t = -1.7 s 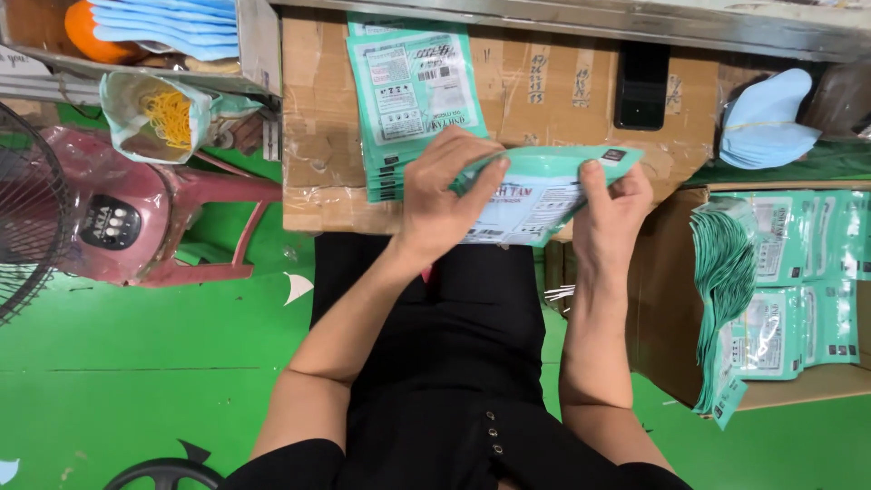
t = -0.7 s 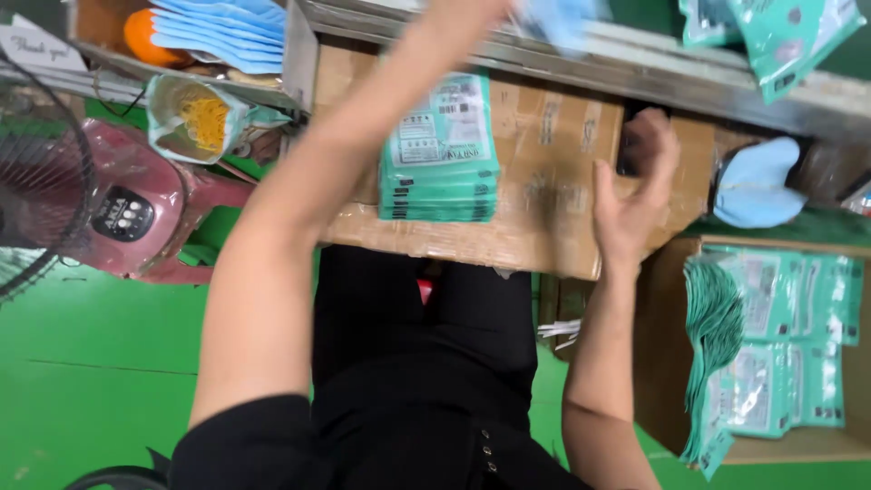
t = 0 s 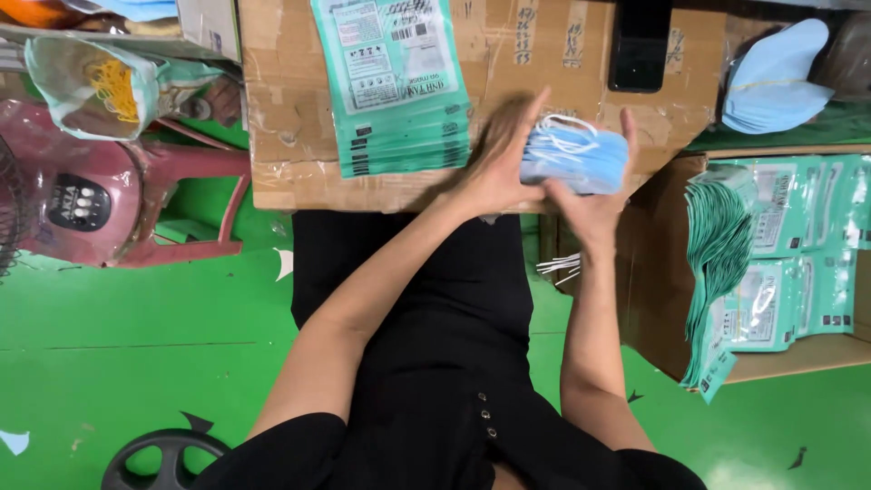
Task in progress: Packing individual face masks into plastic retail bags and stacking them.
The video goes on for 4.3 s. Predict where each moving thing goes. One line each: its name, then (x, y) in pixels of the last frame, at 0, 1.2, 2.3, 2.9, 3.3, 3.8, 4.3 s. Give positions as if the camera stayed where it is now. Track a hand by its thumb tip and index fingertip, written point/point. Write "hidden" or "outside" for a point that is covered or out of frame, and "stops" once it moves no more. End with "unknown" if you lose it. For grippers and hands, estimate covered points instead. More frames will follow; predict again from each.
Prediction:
teal plastic mask bag: (391, 52) (394, 37) (494, 52) (534, 127) (523, 158) (569, 64) outside
stack of blue face masks: (574, 157) (463, 117) (521, 35) (510, 161) (512, 176) (559, 77) hidden
left hand: (549, 192)/(539, 87) (414, 91)/(414, 77) (509, 153)/(500, 125) (471, 117)/(470, 94) (477, 130)/(469, 116) (493, 53)/(466, 3) outside
right hand: (546, 175)/(621, 112) (479, 99)/(478, 94) (529, 114)/(524, 101) (605, 111)/(637, 83) (581, 131)/(584, 125) (628, 63)/(643, 69) (559, 70)/(578, 22)

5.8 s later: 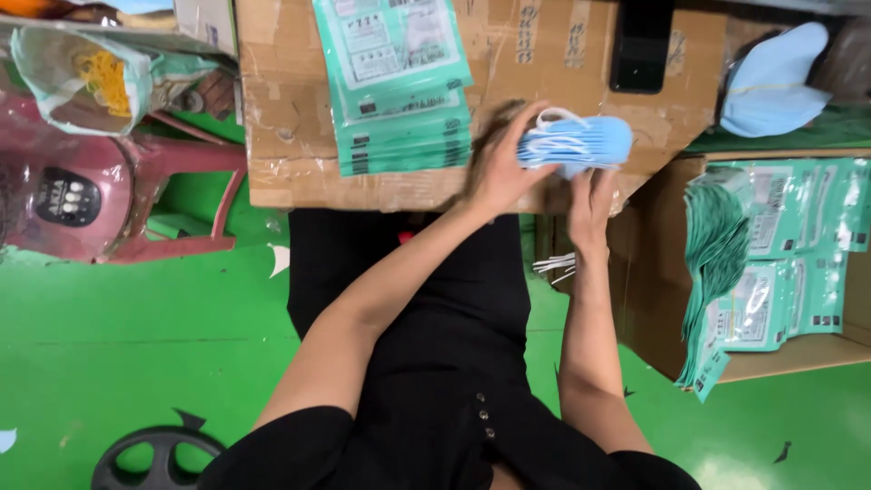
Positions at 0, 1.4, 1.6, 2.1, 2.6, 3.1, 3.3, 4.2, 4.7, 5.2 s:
teal plastic mask bag: (395, 44) (498, 38) (598, 41) (456, 22) (577, 118) (542, 161) (540, 173) (524, 161) hidden hidden
stack of blue face masks: (576, 143) (495, 152) (543, 122) (504, 84) (558, 116) (542, 153) (533, 161) (504, 182) hidden hidden
left hand: (554, 167)/(543, 100) (477, 106)/(477, 93) (501, 128)/(491, 101) (476, 109)/(460, 92) (550, 196)/(571, 164) (463, 128)/(464, 107) (478, 145)/(480, 122) (496, 149)/(496, 121) (304, 41)/outside (396, 138)/(377, 83)
right hand: (569, 169)/(606, 131) (514, 125)/(531, 114) (561, 106)/(582, 104) (529, 149)/(523, 123) (570, 170)/(594, 145) (611, 149)/(624, 130) (604, 150)/(608, 146) (544, 140)/(557, 136) (508, 53)/(512, 11) (607, 211)/(643, 185)

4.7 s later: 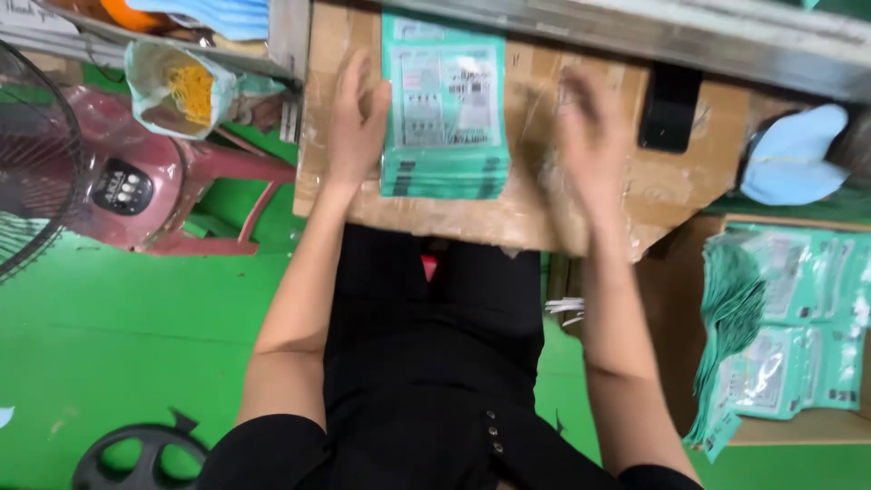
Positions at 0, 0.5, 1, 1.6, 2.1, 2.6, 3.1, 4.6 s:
teal plastic mask bag: hidden hidden hidden hidden hidden hidden (407, 121) (444, 127)
bundle of empty teal bags: (731, 320) (731, 320) (751, 354) (794, 420) (783, 383) (844, 250) (417, 146) (455, 152)
left hand: (390, 86)/(371, 51) (460, 173)/(450, 124) (707, 363)/(749, 364) (749, 417)/(776, 424) (771, 389)/(822, 408) (819, 258)/(863, 272) (379, 170)/(386, 156) (375, 125)/(381, 110)
right hand: (572, 106)/(579, 70) (658, 260)/(698, 238) (719, 395)/(752, 398) (834, 447)/(847, 451) (776, 432)/(806, 429) (829, 367)/(848, 358) (520, 116)/(528, 109) (513, 133)/(514, 132)

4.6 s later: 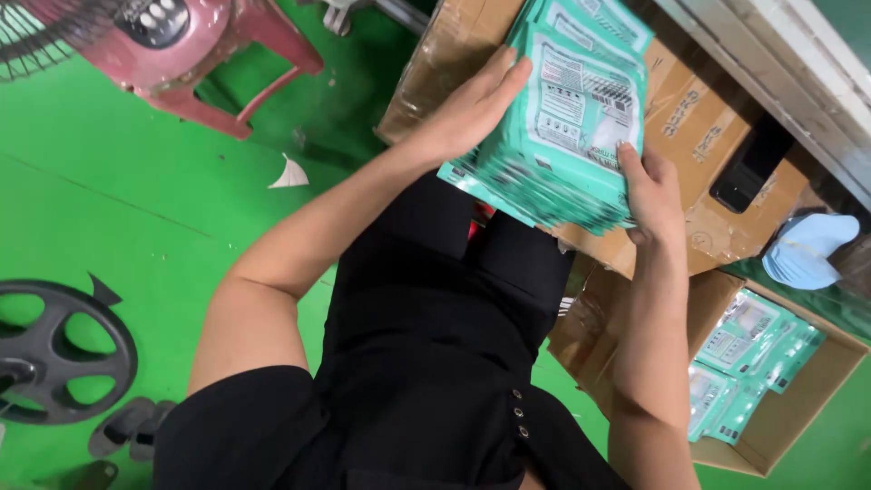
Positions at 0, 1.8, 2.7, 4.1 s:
teal plastic mask bag: (582, 109) (600, 136) stops
stack of blue face masks: hidden (830, 89) (703, 274) (648, 272)
bundle of empty teal bags: (565, 136) (547, 138) stops
left hand: (518, 67)/(506, 47) (766, 113)/(818, 84) (767, 57)/(777, 44) (619, 272)/(653, 216)
right hand: (622, 145)/(613, 141) (706, 262)/(762, 250) (693, 296)/(720, 289) (634, 292)/(659, 273)

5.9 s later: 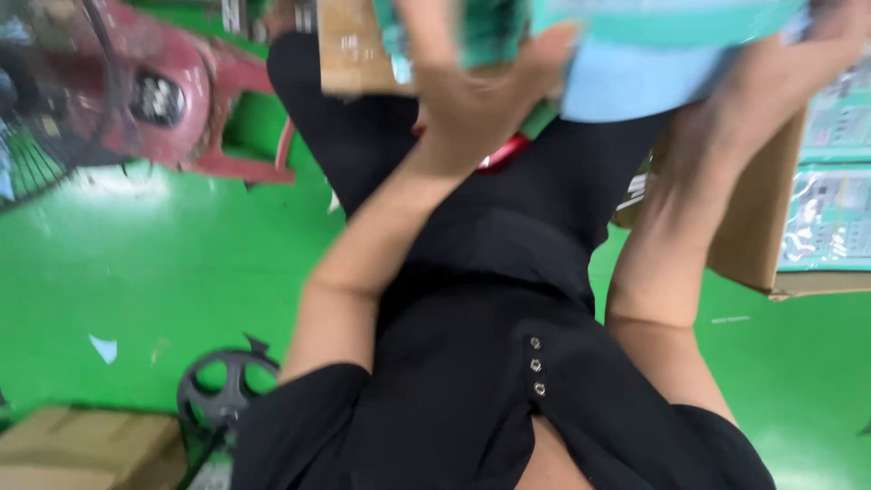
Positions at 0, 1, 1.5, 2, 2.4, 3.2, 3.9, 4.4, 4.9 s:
teal plastic mask bag: (660, 16) (598, 59) (628, 90) (607, 120) (615, 94) (576, 127) outside stops
stack of blue face masks: hidden (596, 70) (613, 83) (601, 133) (622, 107) (603, 143) outside outside hidden
left hand: (563, 48)/(566, 1) (583, 142)/(608, 113) (616, 73)/(632, 28) (657, 83)/(647, 76) (698, 99)/(719, 95) (671, 143)/(690, 126) outside outside (640, 58)/outside

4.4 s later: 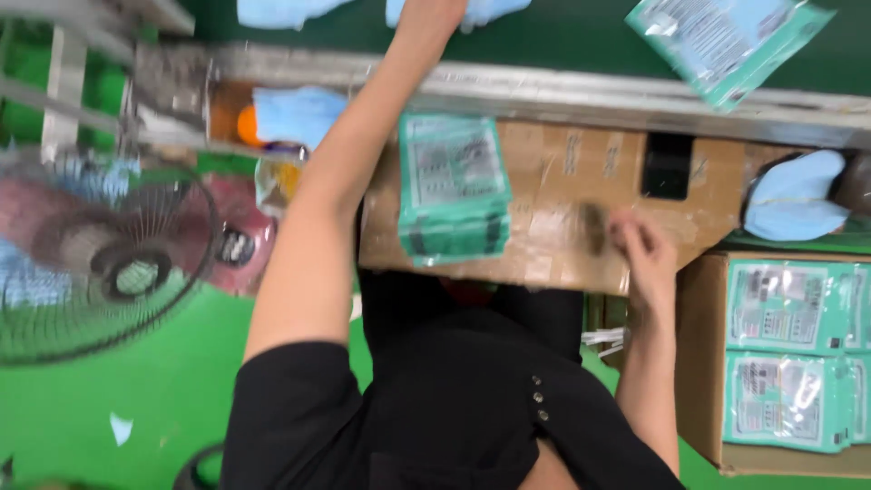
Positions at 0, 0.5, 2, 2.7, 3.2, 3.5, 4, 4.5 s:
teal plastic mask bag: (452, 166) (452, 166) (452, 166) (510, 120) (547, 70) (474, 107) (519, 102) (497, 184)
stack of blue face masks: (463, 11) (592, 199) (557, 176) (595, 210) (671, 227) (626, 186) (542, 93) hidden
left hand: (494, 57)/(503, 22) (564, 225)/(569, 164) (411, 206)/(409, 203) (505, 165)/(507, 150) (493, 156)/(482, 115) (499, 188)/(482, 164) (540, 215)/(545, 205) (482, 196)/(479, 175)
right hand: (625, 223)/(617, 215) (595, 211)/(634, 185) (597, 197)/(598, 192) (539, 179)/(554, 167) (577, 180)/(591, 160) (568, 169)/(634, 136) (538, 167)/(536, 153) (536, 194)/(544, 177)

